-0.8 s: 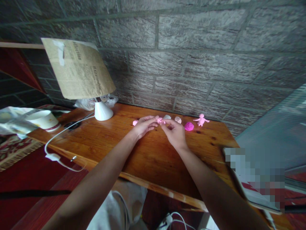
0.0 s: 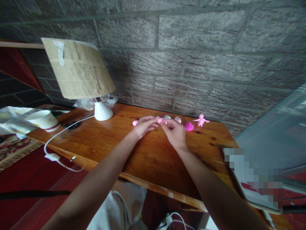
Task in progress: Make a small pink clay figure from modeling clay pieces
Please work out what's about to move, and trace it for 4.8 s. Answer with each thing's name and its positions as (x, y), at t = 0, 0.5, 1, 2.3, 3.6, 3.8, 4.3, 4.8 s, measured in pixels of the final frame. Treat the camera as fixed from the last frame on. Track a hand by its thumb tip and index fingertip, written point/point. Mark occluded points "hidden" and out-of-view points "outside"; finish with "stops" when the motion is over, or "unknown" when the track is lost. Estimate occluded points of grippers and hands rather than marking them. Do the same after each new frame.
left hand: (160, 118)/(158, 120) (161, 118)/(159, 120) (162, 119)/(160, 121) (159, 117)/(159, 116) stops

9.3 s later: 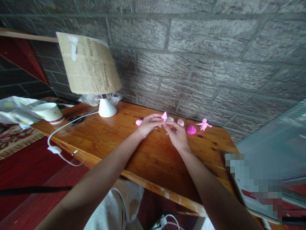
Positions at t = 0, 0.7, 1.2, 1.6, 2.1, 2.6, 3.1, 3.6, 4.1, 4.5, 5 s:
pink clay cone body with legs: (164, 117) (164, 117) (164, 117) (165, 117) (164, 116) (164, 116) (165, 116) (166, 117) (167, 120) (168, 122) (168, 123)
right hand: (164, 124)/(163, 123) (164, 125)/(163, 124) (164, 125)/(164, 124) (164, 124)/(164, 125) (163, 126)/(162, 123) (164, 126)/(163, 123) (165, 124)/(165, 121) (166, 124)/(166, 122) (170, 120)/(171, 117) (169, 120)/(169, 119) (170, 121)/(170, 119)

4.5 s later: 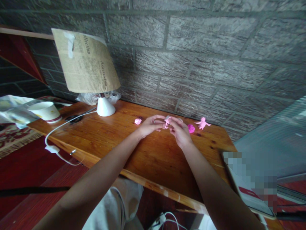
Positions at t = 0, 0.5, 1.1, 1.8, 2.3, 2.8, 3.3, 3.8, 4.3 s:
left hand: (167, 126)/(166, 119) (166, 125)/(163, 120) (166, 124)/(165, 123) (166, 125)/(166, 123) (166, 124)/(166, 124) stops

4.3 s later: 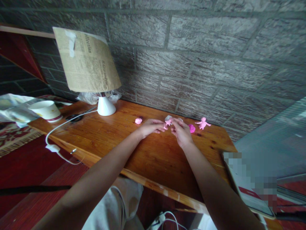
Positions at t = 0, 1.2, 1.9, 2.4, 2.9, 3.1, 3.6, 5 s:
left hand: (168, 126)/(167, 126) (168, 120)/(167, 125) (169, 122)/(166, 120) (169, 124)/(168, 122) (169, 125)/(168, 123) (169, 126)/(168, 121) (169, 125)/(171, 122) (167, 122)/(167, 120)

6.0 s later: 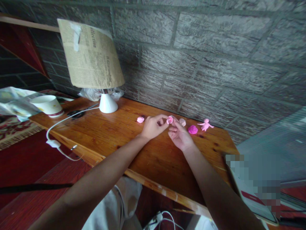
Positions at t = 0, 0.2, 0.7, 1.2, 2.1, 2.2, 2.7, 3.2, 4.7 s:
pink clay cone body with legs: (170, 120) (170, 120) (170, 120) (170, 120) (175, 117) (174, 117) (172, 120) stops
left hand: (170, 122)/(169, 120) (171, 122)/(170, 119) (170, 122)/(171, 120) (170, 122)/(171, 119) (169, 119)/(168, 122) (168, 117)/(167, 120) (171, 123)/(171, 122) (170, 125)/(170, 125) (170, 129)/(171, 129)
right hand: (171, 119)/(175, 118) (171, 119)/(175, 118) (171, 119)/(174, 118) (171, 119)/(174, 119) (179, 117)/(180, 115) (178, 116)/(179, 115) (176, 118)/(175, 117) stops

